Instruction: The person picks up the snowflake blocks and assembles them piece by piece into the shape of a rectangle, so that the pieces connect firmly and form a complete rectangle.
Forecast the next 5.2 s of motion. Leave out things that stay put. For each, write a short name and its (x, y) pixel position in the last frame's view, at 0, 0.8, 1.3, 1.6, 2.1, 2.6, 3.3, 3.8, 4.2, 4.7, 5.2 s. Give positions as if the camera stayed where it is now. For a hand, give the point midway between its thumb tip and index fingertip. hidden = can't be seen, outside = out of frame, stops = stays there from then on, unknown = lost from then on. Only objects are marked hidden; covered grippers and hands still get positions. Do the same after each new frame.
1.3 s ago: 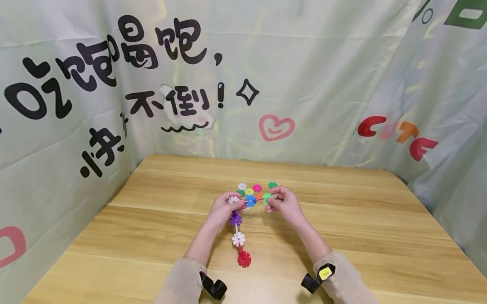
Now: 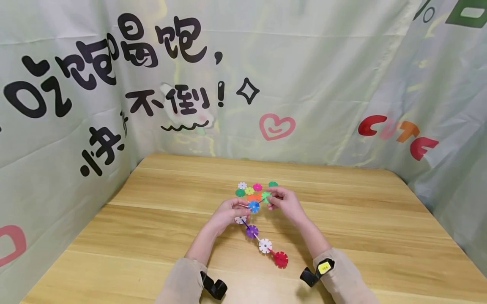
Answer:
light green snowflake block: (266, 197) (253, 200) (249, 200) (247, 199) (244, 198) stops
left hand: (254, 210) (254, 204) (252, 203) (250, 201) (248, 200) stops
right hand: (270, 195) (258, 197) (256, 199) (260, 194) (270, 187) (268, 195) (267, 198) (266, 198) (269, 198) (271, 200) (265, 202)

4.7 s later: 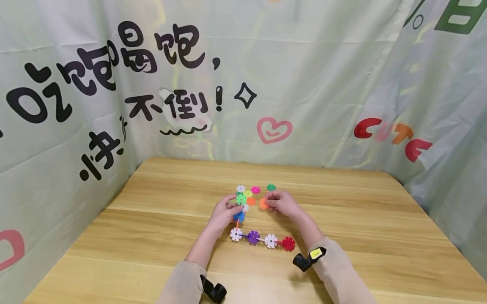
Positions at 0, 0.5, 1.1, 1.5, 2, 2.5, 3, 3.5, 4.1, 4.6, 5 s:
orange snowflake block: (264, 203) (257, 203) (254, 201) (252, 201) (251, 201) (252, 202) (252, 202) (251, 202) (250, 203) stops
right hand: (269, 202) (263, 204) (260, 202) (260, 202) (258, 203) (259, 204) (258, 204) (256, 206) (257, 206) (266, 199) (279, 183)

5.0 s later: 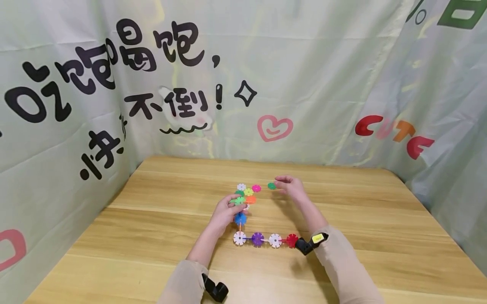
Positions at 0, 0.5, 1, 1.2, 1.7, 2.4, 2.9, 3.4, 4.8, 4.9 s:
dark green snowflake block: (272, 186) (271, 186) (272, 185) (271, 186) (274, 190) (277, 196) (271, 200) (264, 203) (256, 205) (256, 205)
right hand: (279, 181) (278, 182) (276, 184) (276, 185) (278, 190) (280, 196) (274, 199) (267, 202) (259, 204) (259, 204)

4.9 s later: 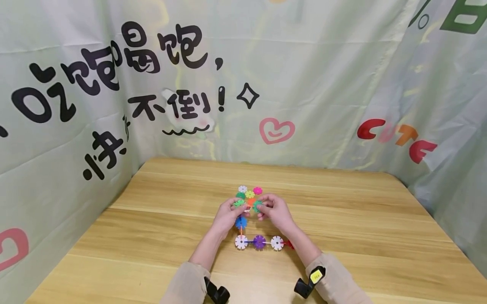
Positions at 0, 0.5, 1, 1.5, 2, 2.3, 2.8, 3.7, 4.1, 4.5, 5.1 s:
multicolored snowflake block assembly: (255, 232) (256, 231) (255, 232) (254, 231) (246, 230) (243, 231) stops
light green snowflake block: (240, 203) (241, 203) (239, 203) (238, 204) (230, 204) (228, 204) stops
orange snowflake block: (248, 205) (249, 205) (248, 205) (247, 206) (239, 205) stops
dark green snowflake block: (257, 207) (257, 206) (256, 207) (256, 207) (248, 206) (246, 207) stops
orange snowflake block: (251, 201) (251, 201) (251, 201) (251, 201) (251, 201) (251, 201) (251, 201) (255, 201) (258, 202) (262, 204) (265, 208)
left hand: (250, 205) (250, 204) (252, 206) (251, 206) (244, 205) (241, 205) stops
right hand: (261, 206) (260, 205) (260, 204) (270, 199) (273, 193) (266, 190) (258, 200) (260, 202) (264, 201) (267, 203) (272, 207)

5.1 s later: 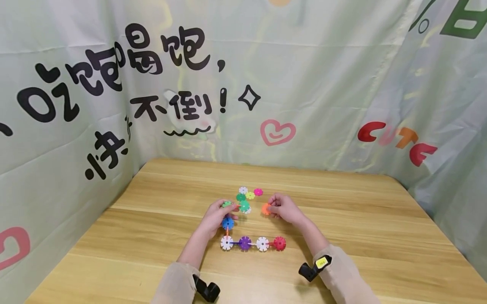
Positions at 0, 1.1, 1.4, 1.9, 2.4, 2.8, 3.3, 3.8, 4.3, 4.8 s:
orange snowflake block: (266, 209) (256, 205) stops
right hand: (272, 208) (264, 206) (263, 207) (262, 208) (261, 208) (261, 209) (262, 210) (262, 211) (260, 210) (264, 206)

